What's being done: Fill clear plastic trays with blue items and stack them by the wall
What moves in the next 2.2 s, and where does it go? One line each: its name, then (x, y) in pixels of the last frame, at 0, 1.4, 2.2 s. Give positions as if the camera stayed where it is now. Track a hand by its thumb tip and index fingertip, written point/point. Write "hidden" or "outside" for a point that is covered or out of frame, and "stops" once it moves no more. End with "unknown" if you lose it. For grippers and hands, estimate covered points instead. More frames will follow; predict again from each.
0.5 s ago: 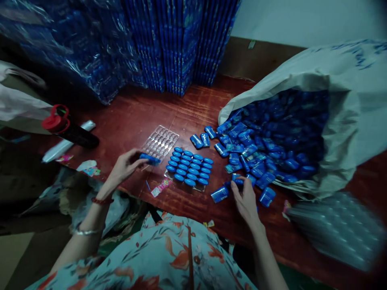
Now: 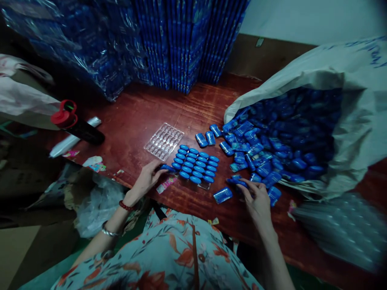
left hand: (167, 169)/(167, 166) (179, 171)/(182, 171) (174, 170)/(177, 165)
right hand: (240, 183)/(238, 179) (212, 182)/(209, 177) (215, 185)/(212, 172)

